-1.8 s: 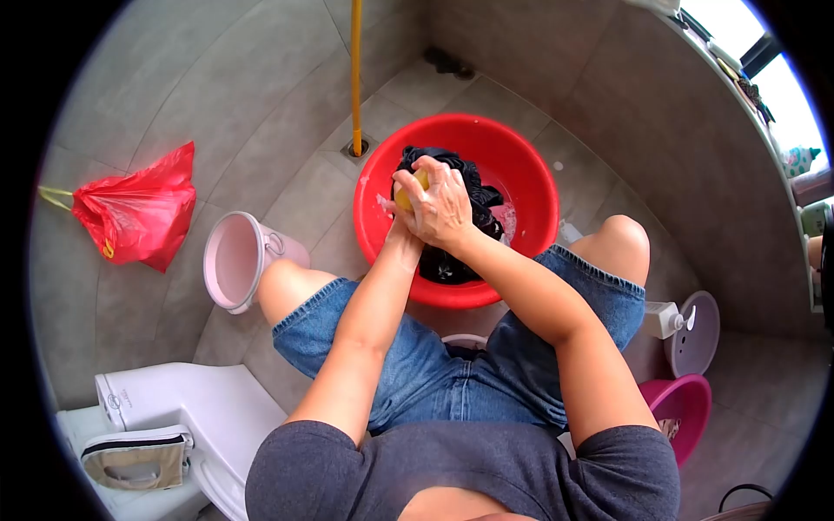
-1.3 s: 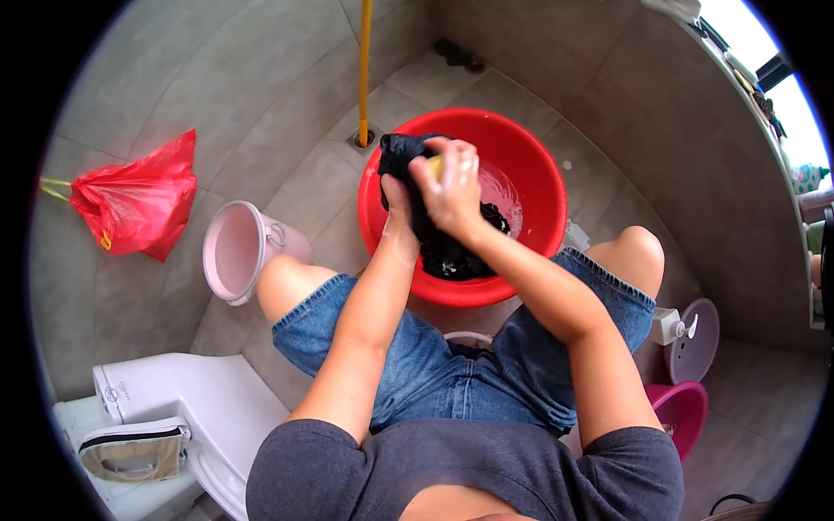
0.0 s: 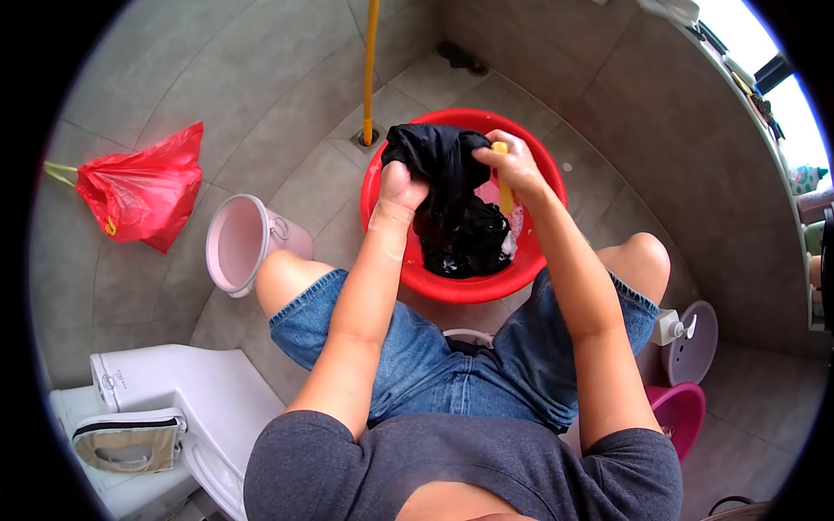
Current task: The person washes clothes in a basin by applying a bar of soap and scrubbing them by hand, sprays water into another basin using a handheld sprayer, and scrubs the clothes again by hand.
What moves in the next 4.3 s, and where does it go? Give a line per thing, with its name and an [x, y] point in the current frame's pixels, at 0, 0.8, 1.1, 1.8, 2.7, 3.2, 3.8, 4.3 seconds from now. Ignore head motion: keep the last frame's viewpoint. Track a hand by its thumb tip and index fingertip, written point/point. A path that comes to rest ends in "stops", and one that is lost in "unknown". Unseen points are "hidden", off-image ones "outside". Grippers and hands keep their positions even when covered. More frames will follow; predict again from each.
yellow soap bar: [503, 180] [513, 173] [509, 199] [477, 202] [492, 172] [465, 194] [431, 177] [492, 156]
wet black garment: [443, 163] [445, 156] [438, 193] [464, 187] [449, 178] [462, 168] [421, 198] [441, 187]
left hand: [405, 136]/[426, 129] [362, 152]/[404, 131] [397, 161]/[451, 153] [422, 167]/[447, 151] [396, 141]/[430, 146] [413, 162]/[447, 153] [418, 165]/[447, 149] [411, 154]/[445, 150]
right hand: [474, 153]/[478, 148] [512, 124]/[510, 117] [467, 185]/[460, 167] [398, 194]/[409, 164] [466, 141]/[472, 130] [407, 215]/[391, 200] [420, 170]/[440, 151] [475, 142]/[484, 151]

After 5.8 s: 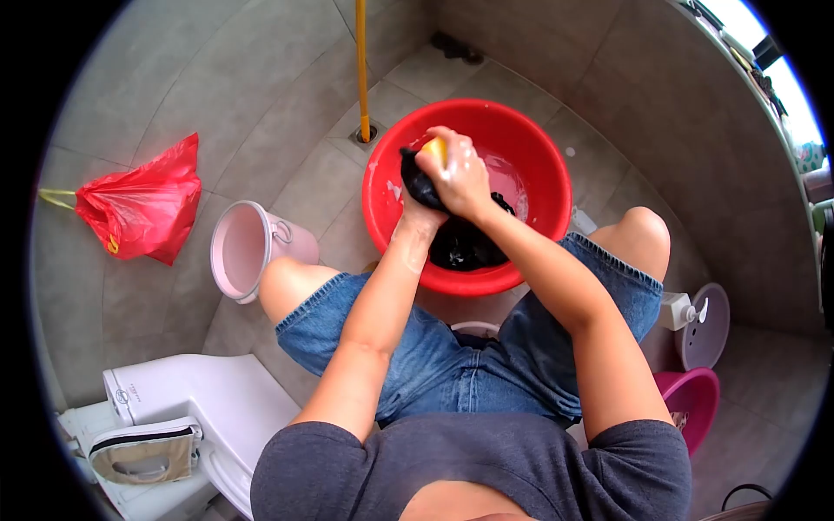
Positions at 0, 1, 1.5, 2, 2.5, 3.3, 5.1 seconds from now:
yellow soap bar: [437, 152] [433, 161] [435, 171] [438, 180] [407, 169] hidden hidden
wet black garment: [420, 180] [417, 180] [442, 195] [421, 187] [427, 175] [427, 174] [462, 170]
left hand: [416, 152]/[445, 144] [405, 149]/[428, 129] [413, 145]/[461, 134] [392, 143]/[426, 141] [353, 148]/[392, 139] [419, 147]/[444, 131] [422, 141]/[468, 138]
right hand: [421, 156]/[436, 129] [413, 176]/[422, 141] [431, 154]/[445, 123] [482, 149]/[495, 144] [473, 139]/[461, 151] [418, 165]/[440, 133] [478, 120]/[478, 116]

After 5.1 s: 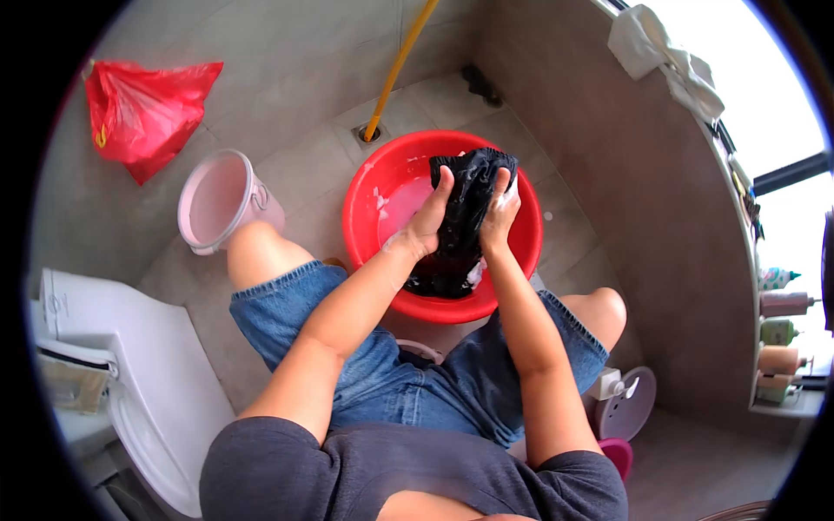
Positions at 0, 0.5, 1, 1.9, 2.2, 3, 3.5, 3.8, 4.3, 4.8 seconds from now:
yellow soap bar: hidden hidden hidden hidden hidden hidden [506, 198] [504, 168] [537, 173] [506, 180]
wet black garment: [467, 206] [481, 204] [464, 195] [434, 190] [434, 206] [463, 209] [463, 201] [467, 194] [457, 196] [470, 197]
left hand: [446, 168]/[482, 180] [463, 188]/[454, 183] [463, 200]/[457, 184] [427, 161]/[434, 167] [431, 168]/[435, 169] [460, 202]/[457, 182] [454, 196]/[460, 175] [468, 207]/[467, 194] [458, 174]/[463, 161] [463, 148]/[476, 136]
right hand: [499, 168]/[496, 163] [498, 176]/[478, 179] [486, 181]/[480, 178] [421, 198]/[448, 173] [426, 199]/[452, 181] [501, 194]/[485, 194] [488, 198]/[490, 206] [500, 177]/[480, 170] [556, 174]/[543, 161] [466, 223]/[461, 214]

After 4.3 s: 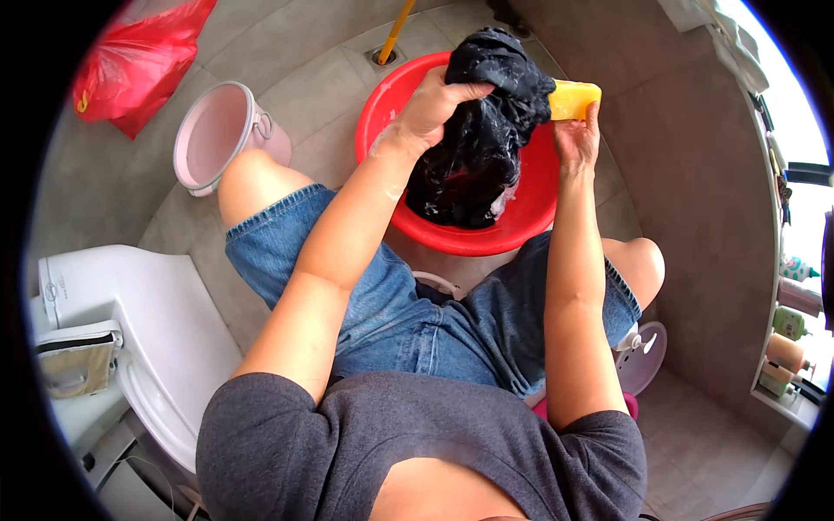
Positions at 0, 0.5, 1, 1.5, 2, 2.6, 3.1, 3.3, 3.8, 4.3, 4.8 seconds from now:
yellow soap bar: [573, 100] [548, 101] [516, 103] [475, 108] [483, 104] [493, 98] [527, 108] [514, 106] [473, 102] [495, 102] [480, 190]
wet black garment: [490, 111] [508, 110] [474, 130] [455, 99] [480, 117] [493, 121] [466, 135] [489, 141] [490, 112] [441, 104] [461, 101]
left hand: [492, 84]/[497, 72] [502, 52]/[516, 43] [467, 108]/[474, 115] [430, 87]/[460, 85] [456, 83]/[472, 83] [453, 112]/[474, 111] [462, 103]/[480, 112] [482, 99]/[497, 115] [446, 98]/[481, 111] [448, 107]/[464, 111] [452, 88]/[464, 88]
right hand: [595, 104]/[581, 89] [492, 147]/[486, 137] [443, 123]/[447, 107] [452, 119]/[471, 103] [518, 130]/[486, 115] [450, 117]/[464, 94] [494, 109]/[511, 104] [527, 126]/[500, 121] [432, 132]/[441, 102] [454, 118]/[466, 99] [487, 148]/[503, 135]

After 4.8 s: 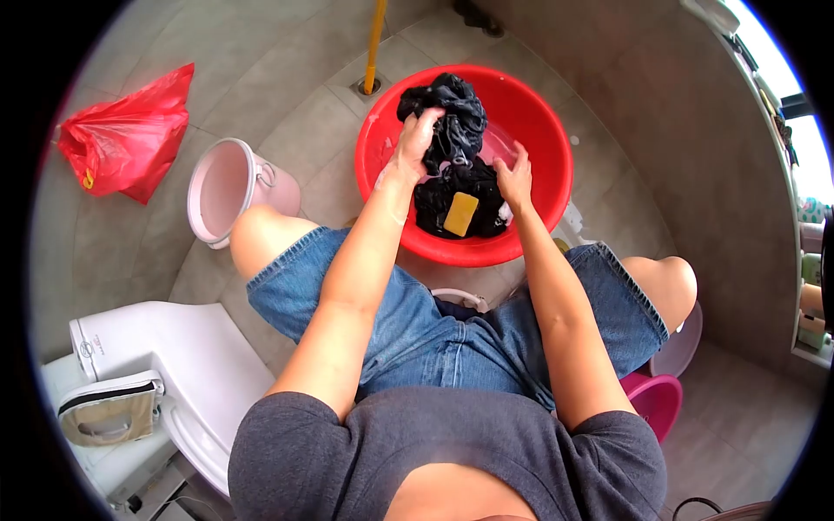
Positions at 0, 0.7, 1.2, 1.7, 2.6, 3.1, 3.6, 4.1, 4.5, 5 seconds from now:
wet black garment: [452, 120] [492, 134] [469, 147] [463, 124] [453, 131] [508, 179] [512, 193] [479, 173] [479, 153] [462, 144]
left hand: [440, 108]/[453, 105] [450, 113]/[468, 122] [467, 117]/[465, 119] [382, 86]/[397, 76] [396, 89]/[414, 88] [445, 114]/[462, 134] [475, 122]/[488, 137] [448, 98]/[457, 110] [431, 90]/[455, 91] [429, 98]/[469, 111]
right hand: [492, 161]/[507, 143] [529, 115]/[515, 93] [488, 124]/[505, 104] [552, 122]/[540, 106] [484, 146]/[473, 116] [473, 129]/[480, 128] [486, 123]/[481, 137] [491, 115]/[489, 135] [494, 125]/[489, 120] [482, 139]/[475, 112]

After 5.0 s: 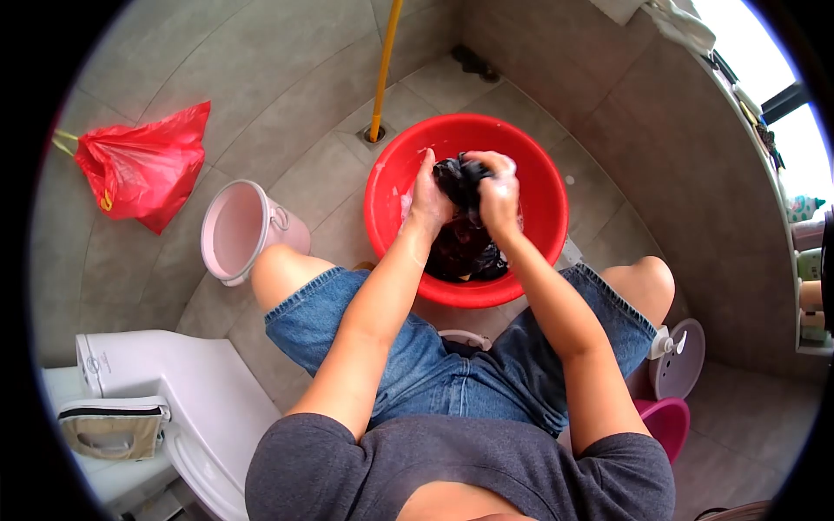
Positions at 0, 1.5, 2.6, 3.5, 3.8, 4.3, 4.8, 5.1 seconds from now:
wet black garment: [460, 189] [487, 218] [479, 200] [504, 237] [481, 252] [500, 232] [479, 207] [457, 198]
left hand: [430, 148]/[465, 158] [495, 172]/[494, 172] [423, 165]/[434, 167] [456, 161]/[468, 182] [476, 169]/[489, 181] [460, 170]/[465, 189] [456, 188]/[446, 180] [404, 137]/[427, 148]
right hand: [478, 183]/[470, 160] [514, 142]/[504, 162] [554, 139]/[557, 138] [460, 174]/[465, 177] [491, 159]/[480, 179] [479, 168]/[468, 186] [506, 145]/[508, 146] [486, 200]/[485, 182]

